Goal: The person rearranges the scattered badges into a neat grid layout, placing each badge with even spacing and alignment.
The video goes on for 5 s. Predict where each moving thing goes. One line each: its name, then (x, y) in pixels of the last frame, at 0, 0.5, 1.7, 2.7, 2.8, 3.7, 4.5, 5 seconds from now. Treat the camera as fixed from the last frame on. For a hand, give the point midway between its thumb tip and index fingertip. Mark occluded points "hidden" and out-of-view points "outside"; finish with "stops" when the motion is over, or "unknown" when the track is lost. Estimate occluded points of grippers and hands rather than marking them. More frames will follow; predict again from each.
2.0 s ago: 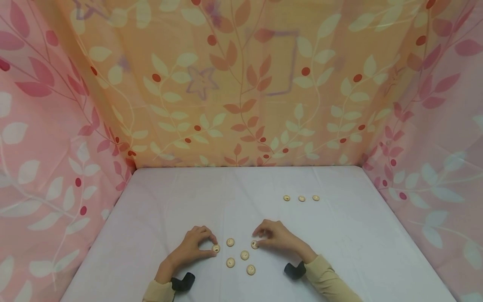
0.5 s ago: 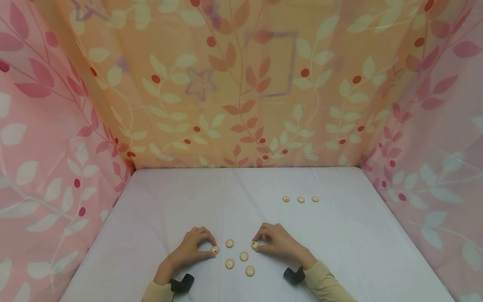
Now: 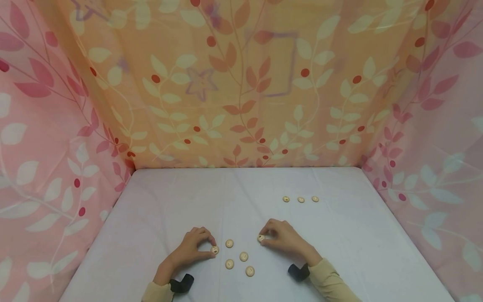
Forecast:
round cream badge: (261, 238) (269, 229) (289, 212) (289, 212) (289, 212) hidden (288, 213) (288, 213)
right hand: (261, 241) (269, 232) (288, 214) (289, 214) (289, 214) (281, 218) (265, 231) (255, 241)

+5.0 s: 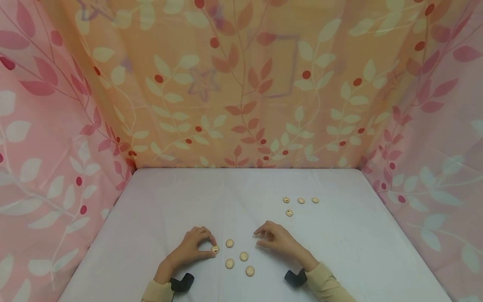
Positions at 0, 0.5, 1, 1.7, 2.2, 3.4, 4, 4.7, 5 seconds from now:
round cream badge: (250, 271) (250, 271) (250, 271) (250, 271) (249, 272) (258, 263) (265, 254) (273, 246) (278, 242)
right hand: (256, 241) (251, 252) (249, 261) (248, 274) (249, 276) (257, 266) (265, 258) (273, 250) (278, 245)

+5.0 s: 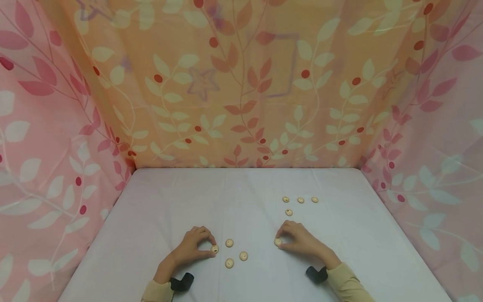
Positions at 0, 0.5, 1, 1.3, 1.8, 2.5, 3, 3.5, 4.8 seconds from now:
round cream badge: (278, 242) (285, 235) (293, 226) (297, 221) (303, 215) stops
right hand: (278, 245) (285, 237) (293, 228) (297, 224) (304, 217) (305, 214) (305, 214) (302, 215) (277, 227)

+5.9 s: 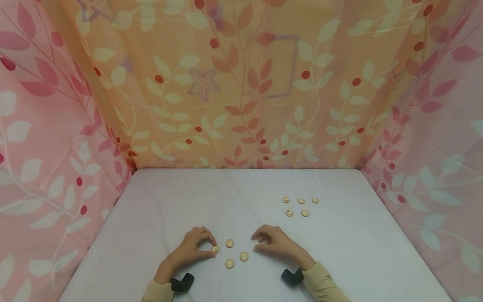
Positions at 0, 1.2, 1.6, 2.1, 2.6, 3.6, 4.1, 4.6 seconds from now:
round cream badge: (244, 256) (244, 256) (243, 257) (246, 254) (255, 250) (275, 241) (285, 236) (293, 231)
right hand: (253, 246) (244, 260) (243, 260) (246, 258) (254, 252) (275, 244) (285, 238) (293, 233)

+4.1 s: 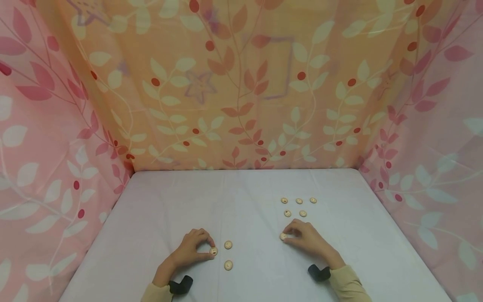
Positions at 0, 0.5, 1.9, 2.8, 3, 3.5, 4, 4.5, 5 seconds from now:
round cream badge: (283, 237) (291, 231) (309, 221) (318, 215) stops
right hand: (283, 239) (291, 234) (311, 223) (320, 216) stops

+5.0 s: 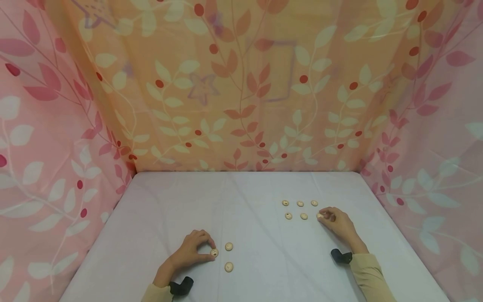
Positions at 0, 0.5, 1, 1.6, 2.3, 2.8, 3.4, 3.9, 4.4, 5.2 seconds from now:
right hand: (320, 217) (313, 219) (303, 221) (290, 224) (272, 230) (261, 234) (246, 239) (233, 244) (227, 247) (228, 249)

